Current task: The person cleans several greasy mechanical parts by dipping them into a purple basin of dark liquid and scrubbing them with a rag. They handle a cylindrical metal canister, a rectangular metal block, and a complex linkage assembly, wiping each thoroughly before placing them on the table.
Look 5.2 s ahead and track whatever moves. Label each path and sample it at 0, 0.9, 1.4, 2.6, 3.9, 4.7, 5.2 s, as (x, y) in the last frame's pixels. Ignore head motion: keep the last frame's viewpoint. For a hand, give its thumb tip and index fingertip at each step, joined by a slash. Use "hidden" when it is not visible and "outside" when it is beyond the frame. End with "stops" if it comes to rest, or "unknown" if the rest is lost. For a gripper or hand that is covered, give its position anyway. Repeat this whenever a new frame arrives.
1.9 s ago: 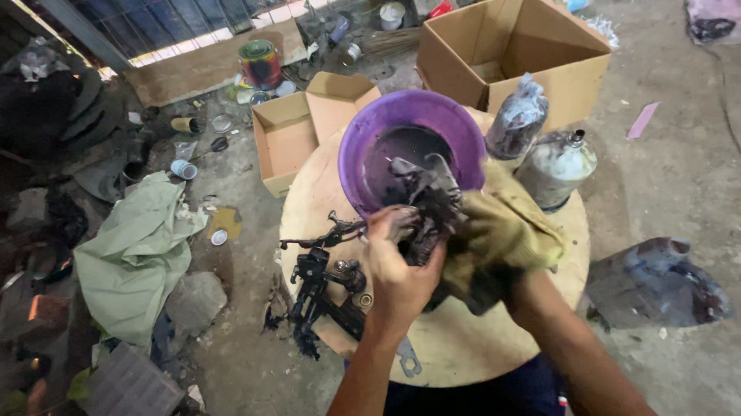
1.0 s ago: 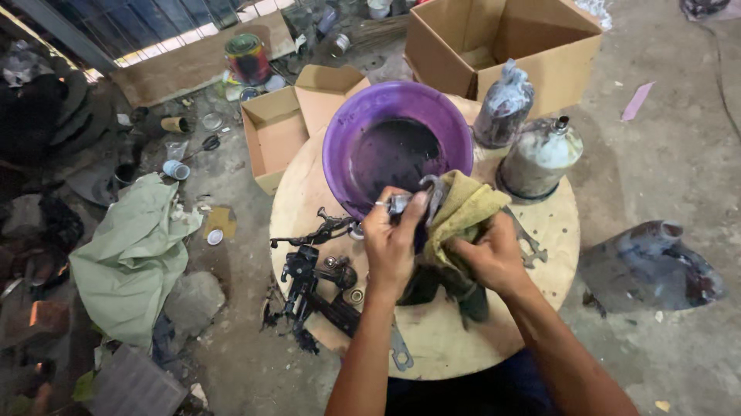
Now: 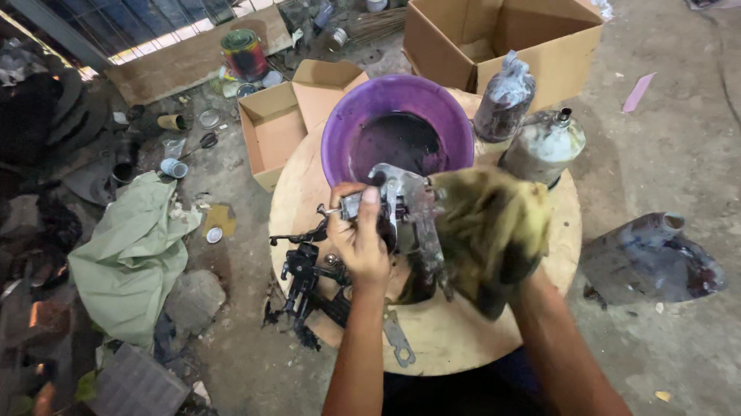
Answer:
greasy yellow rag: (486, 231) (431, 242) (447, 236) (467, 241) (441, 233) (457, 221) (436, 244)
grey metal linkage assembly: (405, 214) (372, 188) (407, 180) (443, 199) (397, 207) (440, 155) (396, 189)
left hand: (370, 191)/(371, 197) (341, 178)/(346, 180) (425, 233)/(432, 214) (433, 261)/(416, 186) (406, 253)/(397, 220) (435, 306)/(447, 279) (382, 201)/(361, 167)
right hand: (452, 207)/(441, 189) (439, 249)/(427, 228) (453, 220)/(446, 207) (478, 204)/(465, 197) (441, 203)/(428, 211) (456, 184)/(446, 195) (452, 206)/(443, 221)

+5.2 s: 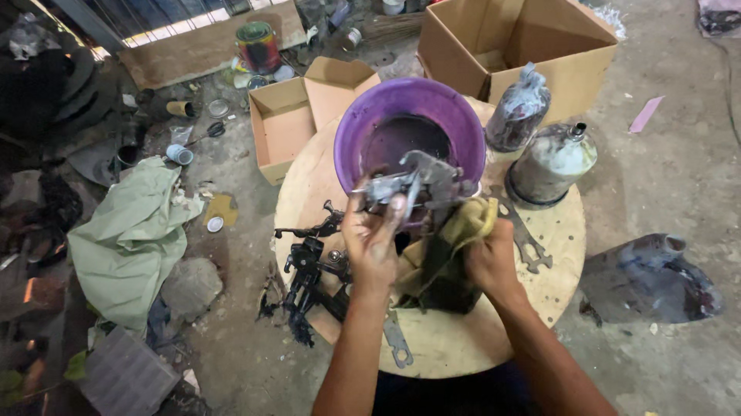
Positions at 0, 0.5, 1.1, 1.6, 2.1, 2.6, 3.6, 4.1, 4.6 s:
greasy yellow rag: (449, 248) (459, 231) (473, 239) (451, 248) (434, 242) (450, 205) (465, 265) (449, 248) (472, 236)
grey metal linkage assembly: (417, 191) (417, 207) (352, 227) (313, 182) (312, 193) stops
left hand: (401, 202)/(383, 167) (420, 217)/(404, 180) (342, 222)/(308, 176) (313, 155)/(315, 152) (437, 241)/(411, 174) (500, 319)/(476, 219) (464, 336)/(481, 245) (469, 337)/(448, 203) (321, 270)/(397, 181)
right hand: (469, 212)/(458, 226) (451, 204)/(450, 205) (529, 191)/(520, 186) (479, 211)/(470, 208) (462, 213)/(442, 202) (443, 200)/(444, 181) (461, 250)/(452, 249) (476, 208)/(466, 203) (497, 185)/(465, 184)

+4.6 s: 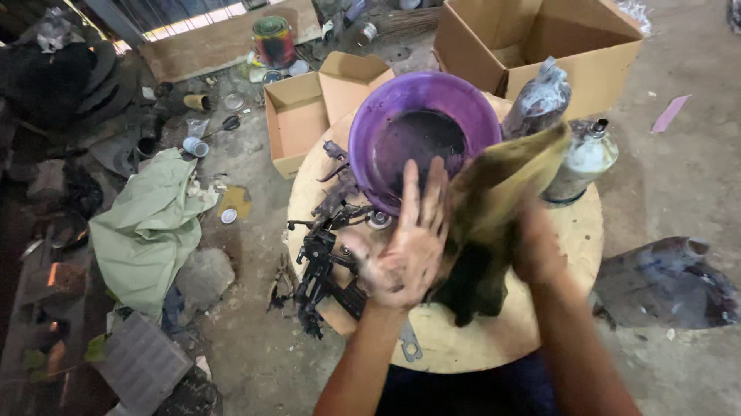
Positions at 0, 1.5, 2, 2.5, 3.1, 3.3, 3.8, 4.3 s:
greasy yellow rag: (492, 220) (469, 235) (471, 272) stops
black air tool body: (331, 275) (331, 275) (330, 267) (327, 267) (323, 265) (373, 213) (437, 186) (437, 198)
small metal bearing ring: (367, 271) (367, 271) (367, 271) (367, 271) (378, 260) (434, 158) (450, 104) (425, 139)
left hand: (339, 245)/(418, 161) (489, 343)/(506, 244) (342, 261)/(287, 219) (333, 262)/(304, 228) (324, 271)/(301, 226) (372, 225)/(359, 169) (430, 184)/(428, 135) (432, 191)/(427, 144)
right hand: (519, 170)/(486, 169) (518, 202)/(501, 207) (441, 294)/(424, 236) (393, 280)/(384, 244) (378, 275)/(385, 253) (432, 169)/(437, 148) (475, 101)/(452, 102) (439, 150)/(425, 125)

